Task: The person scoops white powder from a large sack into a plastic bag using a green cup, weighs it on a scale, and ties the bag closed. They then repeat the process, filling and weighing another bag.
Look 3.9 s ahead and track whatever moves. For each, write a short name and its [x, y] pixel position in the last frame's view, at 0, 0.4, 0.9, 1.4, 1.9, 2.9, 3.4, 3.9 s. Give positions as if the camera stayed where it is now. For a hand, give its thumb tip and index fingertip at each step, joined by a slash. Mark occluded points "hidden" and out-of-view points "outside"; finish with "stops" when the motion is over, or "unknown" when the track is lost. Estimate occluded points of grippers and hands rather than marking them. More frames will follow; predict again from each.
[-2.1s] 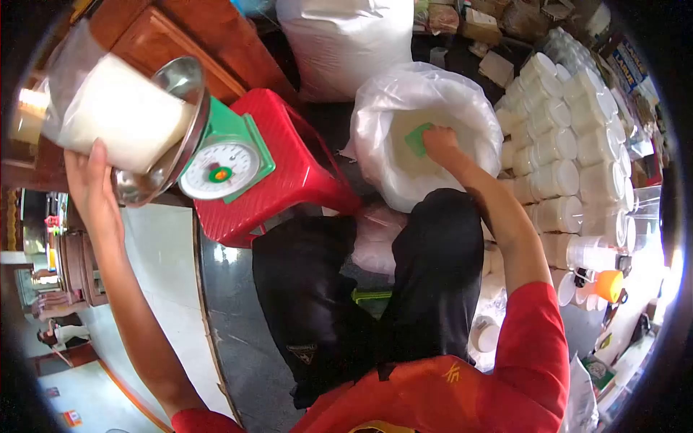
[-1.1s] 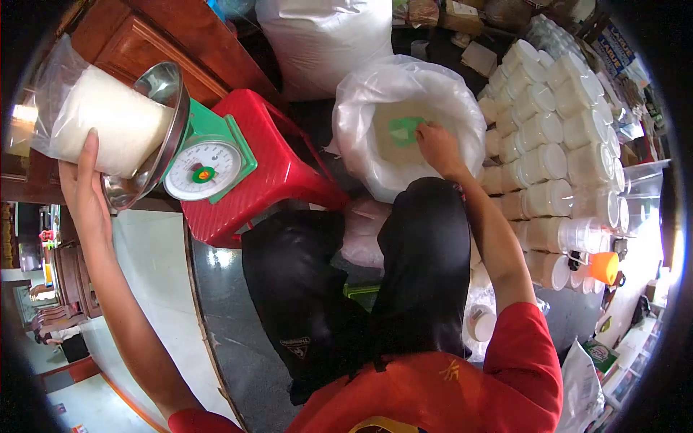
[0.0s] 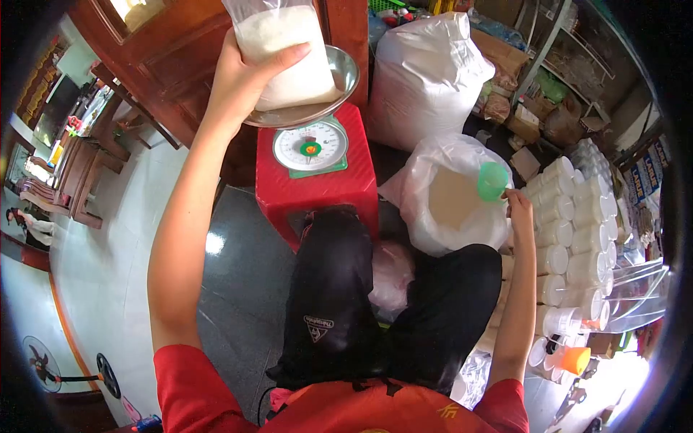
green plastic cup: [493, 181] [495, 118] outside hidden hidden hidden hidden outside
left hand: [305, 50]/[270, 23] [308, 57]/[269, 24] [308, 49]/[271, 24] [307, 47]/[268, 24] [302, 48]/[265, 23] [293, 50]/[260, 25] [287, 43]/[253, 26] [289, 48]/[254, 27]
right hand: [509, 193]/[502, 198] [528, 121]/[516, 130] outside outside outside outside outside outside

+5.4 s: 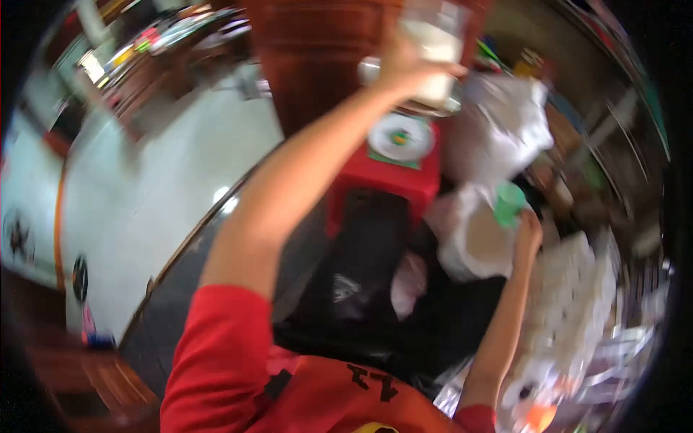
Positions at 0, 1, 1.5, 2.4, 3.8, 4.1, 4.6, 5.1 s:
green plastic cup: [509, 204] [504, 221] [506, 220] [474, 242] stops
clear bag filled with white powder: [434, 56] [445, 1] [417, 54] [441, 155] [562, 292] [545, 335] [524, 313] [498, 304]
left hand: [463, 77]/[436, 46] [469, 20]/outside [466, 98]/outside [461, 191]/[430, 121] [562, 197]/[554, 189] [556, 296]/[543, 299] [525, 306]/[515, 301] [497, 302]/[490, 293]
right hand: [526, 214]/[525, 209] [514, 227]/[511, 236] [511, 231]/[510, 238] [516, 227]/[515, 228] [583, 315]/[592, 297] [561, 348]/[559, 339] [539, 312]/[530, 314] [510, 296]/[501, 300]

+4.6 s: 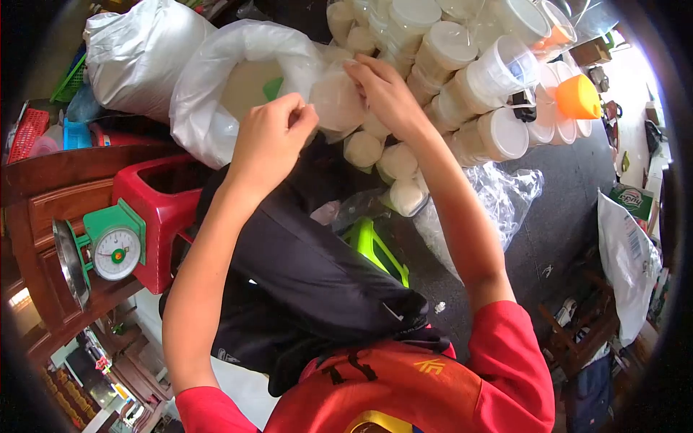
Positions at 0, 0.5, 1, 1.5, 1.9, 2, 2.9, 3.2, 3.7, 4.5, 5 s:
left hand: [314, 107]/[298, 126] [322, 123]/[306, 131] [338, 129]/[331, 126] [350, 130]/[347, 128] [352, 135]/[350, 130] [362, 122]/[360, 118] [225, 242]/[222, 233] [216, 241]/[215, 234] [221, 236]/[218, 229] [227, 244]/[230, 239] [255, 239]/[246, 218]
right hand: [354, 61]/[354, 78] [331, 87]/[336, 99] [334, 99]/[336, 99] [340, 96]/[351, 93] [348, 98]/[354, 94] [348, 100]/[358, 96] [235, 230]/[245, 221] [286, 185]/[283, 170] [270, 195]/[275, 187] [260, 197]/[264, 188] [225, 227]/[236, 207]

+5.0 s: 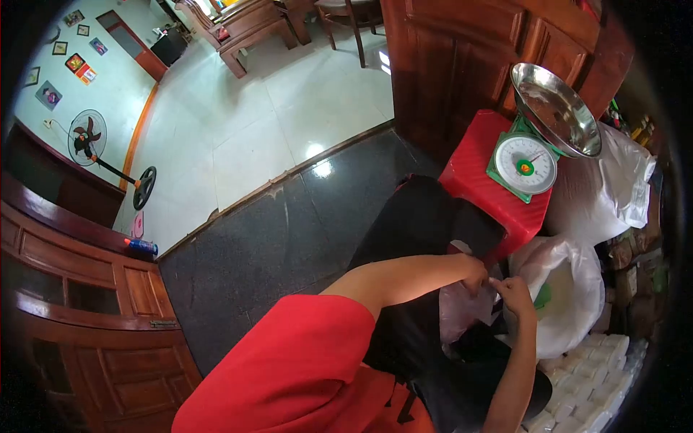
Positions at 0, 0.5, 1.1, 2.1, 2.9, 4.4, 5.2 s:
empty clear plastic bag: [482, 303] [492, 288] [507, 291] [514, 303] [569, 282] [571, 283] [562, 286]
left hand: [469, 299]/[480, 285] [465, 292]/[475, 279] [484, 287]/[479, 271] [507, 303]/[505, 290] [567, 282]/[562, 280] [562, 271]/[562, 265] [568, 285]/[576, 282]
right hand: [493, 281]/[503, 294] [506, 283]/[508, 291] [520, 290]/[522, 292] [528, 306]/[532, 302] [567, 296]/[564, 297] [572, 302]/[580, 299] [537, 305]/[543, 294]

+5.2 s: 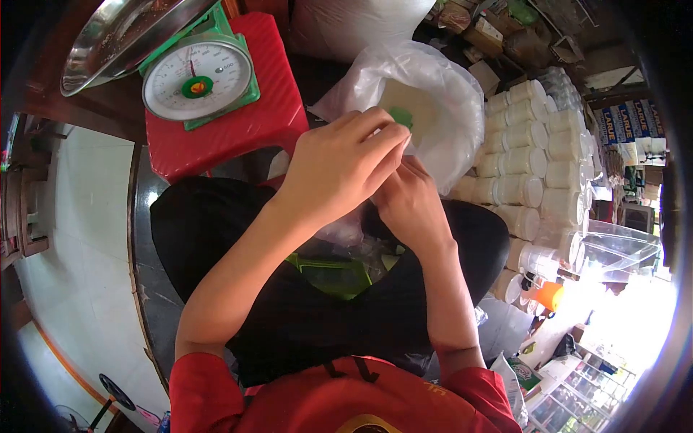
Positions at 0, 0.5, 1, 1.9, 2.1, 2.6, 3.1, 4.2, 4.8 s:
empty clear plastic bag: [390, 146] [386, 128] [400, 132] [412, 159] [415, 161] [401, 148] [399, 146] [409, 135] [443, 120]
left hand: [395, 147]/[402, 135] [419, 213]/[433, 198] [426, 234]/[441, 217] [367, 100]/[355, 89] [356, 102]/[357, 112] [323, 83]/[332, 96] [321, 85]/[328, 93] [330, 97]/[338, 103] [426, 138]/[414, 130]
right hand: [382, 187]/[376, 170] [372, 157]/[382, 109] [383, 143]/[384, 114] [404, 137]/[428, 98] [430, 133]/[427, 95] [409, 148]/[414, 104] [419, 161]/[402, 135] [460, 154]/[447, 121] [466, 146]/[480, 110]

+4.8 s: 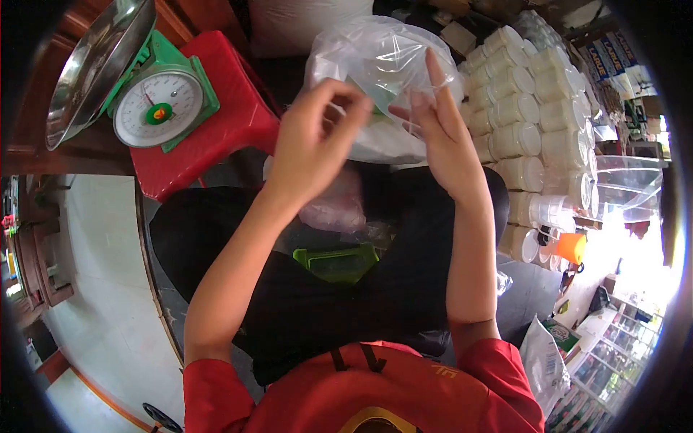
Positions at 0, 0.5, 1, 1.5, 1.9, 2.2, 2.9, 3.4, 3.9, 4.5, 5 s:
green plastic cup: [381, 96] [381, 96] [381, 96] [381, 96] [376, 90] [376, 98] [371, 99] [365, 95] [360, 91] [378, 74] [431, 89]
empty clear plastic bag: [390, 78] [417, 82] [419, 93] [386, 84] [377, 77] [382, 76] [380, 77] [381, 90] [380, 98] [383, 102] [387, 97]
left hand: [364, 97]/[355, 95] [416, 100]/[405, 92] [410, 97]/[393, 89] [382, 71]/[371, 78] [362, 69]/[352, 76] [368, 68]/[357, 74] [365, 72]/[352, 77] [371, 87]/[360, 90] [364, 93]/[352, 96] stops
right hand: [420, 98]/[429, 58] [424, 114]/[429, 75] [419, 121]/[436, 91] [448, 103]/[445, 97] [396, 109]/[395, 107] [374, 103]/[369, 101] [371, 92]/[372, 98] [375, 89]/[375, 89] [358, 92]/[356, 91] [388, 81]/[382, 86] [457, 102]/[448, 111]

